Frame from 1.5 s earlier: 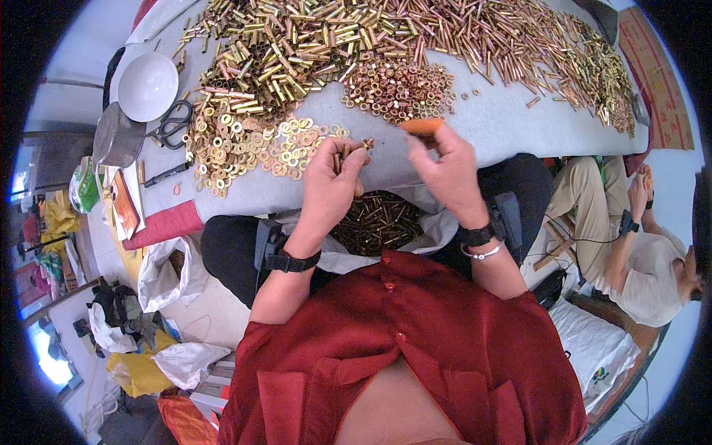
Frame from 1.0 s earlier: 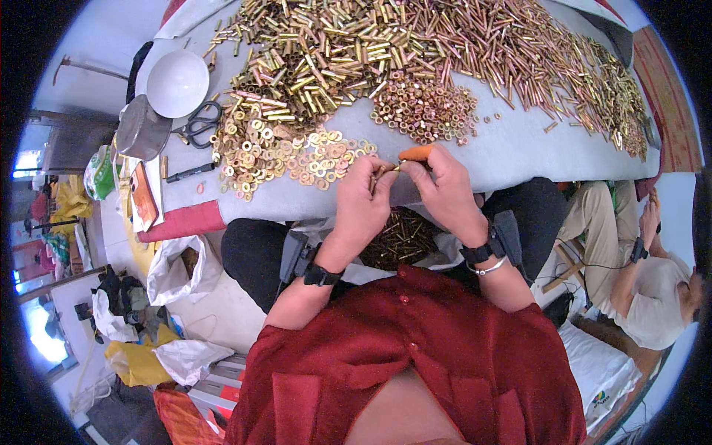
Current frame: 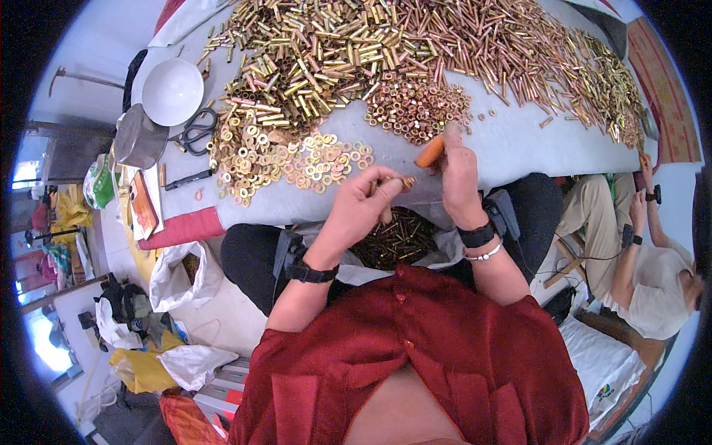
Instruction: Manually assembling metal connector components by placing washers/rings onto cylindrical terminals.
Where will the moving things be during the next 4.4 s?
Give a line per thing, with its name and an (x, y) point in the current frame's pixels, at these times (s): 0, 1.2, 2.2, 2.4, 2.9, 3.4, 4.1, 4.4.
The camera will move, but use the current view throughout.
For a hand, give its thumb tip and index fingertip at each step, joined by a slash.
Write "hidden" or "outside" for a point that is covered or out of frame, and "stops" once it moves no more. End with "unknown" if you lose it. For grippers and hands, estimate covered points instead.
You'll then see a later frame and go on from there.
bunch of brass sleeve bolts: (383, 186) (319, 161) (357, 174) (324, 163) (341, 168) (343, 166) (355, 169) (363, 175)
left hand: (392, 179)/(396, 175) (332, 151)/(337, 147) (376, 168)/(385, 174) (336, 154)/(344, 157) (359, 160)/(359, 161) (361, 161)/(361, 160) (372, 167)/(371, 165) (381, 174)/(379, 173)
right hand: (448, 129)/(417, 154) (335, 115)/(334, 103) (394, 159)/(391, 146) (377, 151)/(379, 145) (386, 152)/(392, 144) (397, 173)/(404, 161) (407, 154)/(415, 147) (397, 168)/(402, 161)

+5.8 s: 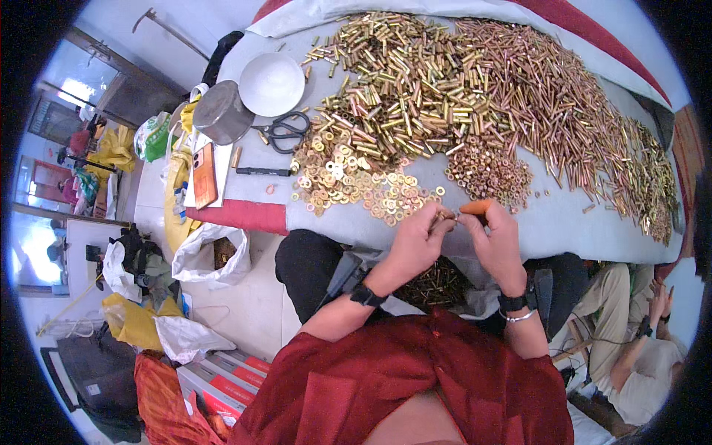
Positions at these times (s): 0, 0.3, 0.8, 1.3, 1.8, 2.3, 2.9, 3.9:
bunch of brass sleeve bolts: (438, 221) (442, 224) (431, 215) (457, 279) (447, 290) hidden hidden hidden
pile of brass sleeves: (395, 95) (395, 95) (395, 95) (395, 95) (397, 75) (421, 82) stops
left hand: (449, 222)/(446, 217) (456, 226)/(451, 218) (449, 216)/(449, 216) (464, 287)/(458, 277) (452, 293)/(451, 286) (443, 286)/(441, 278) (407, 274)/(400, 265) (421, 280)/(413, 271)
right hand: (465, 218)/(467, 212) (476, 210)/(478, 203) (516, 213)/(478, 219) (407, 142)/(407, 121) (349, 103)/(364, 89) (399, 126)/(414, 119) (456, 206)/(471, 181) (491, 198)/(490, 186)

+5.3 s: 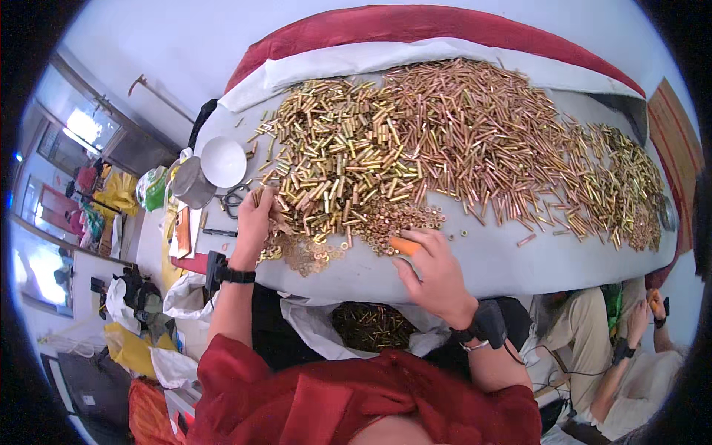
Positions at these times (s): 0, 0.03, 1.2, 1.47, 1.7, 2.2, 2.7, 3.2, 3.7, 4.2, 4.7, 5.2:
pile of brass sleeves: (336, 154) (336, 154) (326, 154) (324, 157) (317, 151) (345, 176) (385, 188) (474, 207) stops
left hand: (270, 189)/(277, 197) (266, 185)/(272, 192) (306, 90)/(306, 94) (319, 110)/(317, 120) (313, 126)/(312, 132) (297, 134)/(299, 133) (269, 128)/(270, 127) (248, 176)/(259, 184) (285, 211)/(289, 226) (310, 227)/(320, 236) (306, 229)/(318, 238) unknown
right hand: (399, 263)/(398, 243) (400, 262)/(399, 240) (337, 140)/(349, 115) (336, 151)/(349, 128) (330, 164)/(343, 143) (327, 183)/(343, 160) (361, 250)/(366, 231) (368, 256)/(375, 239) (372, 254)/(377, 241) (375, 260)/(378, 246) (378, 263)/(382, 246) (398, 231)/(403, 226)

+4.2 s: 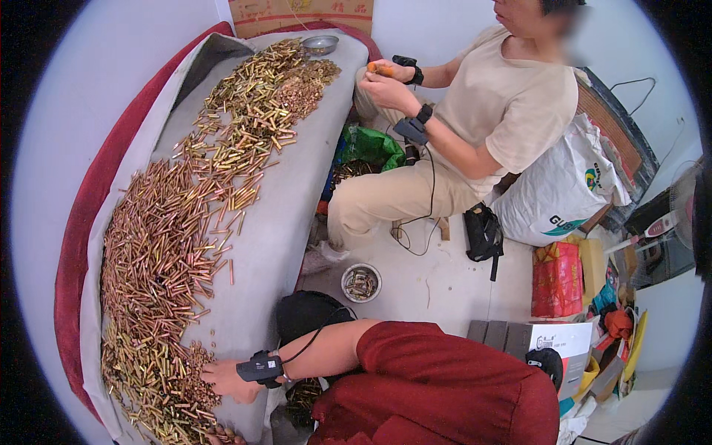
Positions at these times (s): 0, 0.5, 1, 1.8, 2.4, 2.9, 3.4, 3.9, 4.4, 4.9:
bunch of brass sleeve bolts: hidden hidden hidden hidden hidden hidden hidden hidden (200, 429) (206, 443)
right hand: (242, 397)/(230, 389) (242, 397)/(229, 388) (219, 371)/(216, 365) (214, 375)/(211, 369) (216, 372)/(212, 365) (219, 370)/(213, 362) (219, 366)/(212, 359) (232, 370)/(226, 366) (221, 335)/(218, 328) (236, 388)/(229, 383)

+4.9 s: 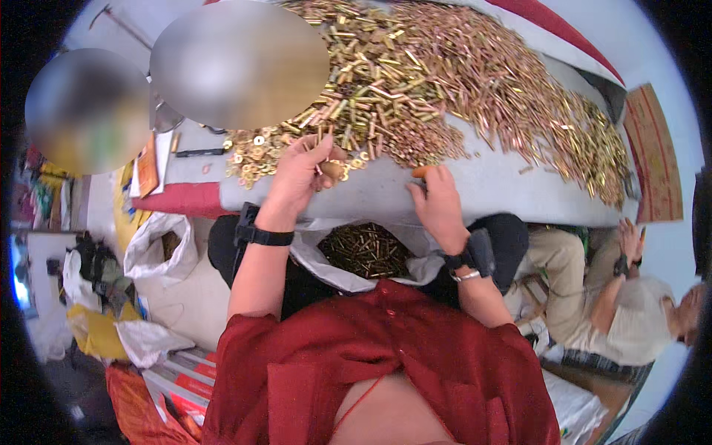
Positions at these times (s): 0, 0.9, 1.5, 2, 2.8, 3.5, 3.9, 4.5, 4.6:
bunch of brass sleeve bolts: (317, 144) (336, 137) (336, 117) (335, 168) (357, 187) (339, 173) (355, 185) stops
left hand: (329, 138)/(333, 147) (352, 132)/(355, 140) (354, 111)/(352, 121) (351, 166)/(354, 168) (376, 187)/(376, 188) (355, 173)/(357, 170) (372, 186)/(375, 188) (373, 185)/(373, 182) (374, 184)/(374, 182)
right hand: (416, 184)/(423, 176) (385, 152)/(389, 136) (403, 172)/(403, 160) (384, 163)/(385, 153) (399, 173)/(396, 164) (382, 159)/(385, 154) (384, 183)/(390, 176) (426, 177)/(427, 170) (428, 177)/(429, 171)

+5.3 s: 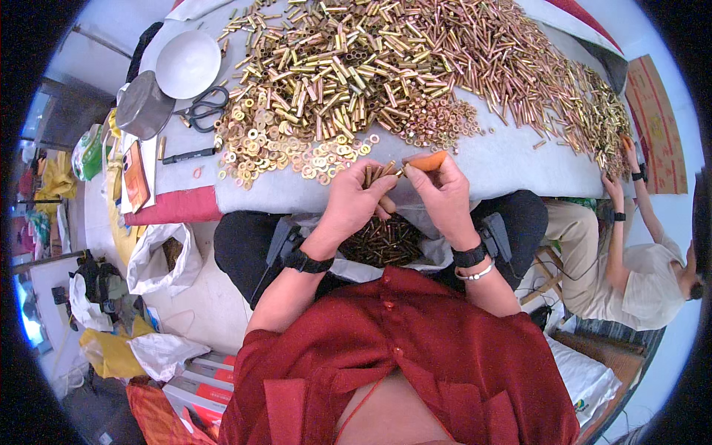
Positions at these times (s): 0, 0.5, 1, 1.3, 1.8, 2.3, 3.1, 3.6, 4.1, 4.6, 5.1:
bunch of brass sleeve bolts: (375, 175) (379, 177) (386, 177) (382, 179) (375, 179) (387, 186) (393, 187) (382, 173) (379, 171) (373, 207) (337, 207)
left hand: (392, 177)/(390, 176) (392, 178)/(388, 177) (399, 182)/(397, 179) (401, 185)/(399, 181) (390, 182)/(387, 180) (400, 184)/(398, 179) (410, 188)/(409, 184) (399, 173)/(403, 170) (395, 173)/(400, 171) (377, 218)/(370, 215) (341, 215)/(331, 212)
right hand: (414, 168)/(416, 163) (412, 173)/(411, 160) (419, 177)/(418, 166) (419, 178)/(417, 167) (412, 178)/(419, 170) (418, 176)/(432, 179) (444, 158)/(421, 163) (437, 159)/(416, 156) (486, 161)/(450, 184) (441, 232)/(467, 209) (442, 231)/(446, 223)

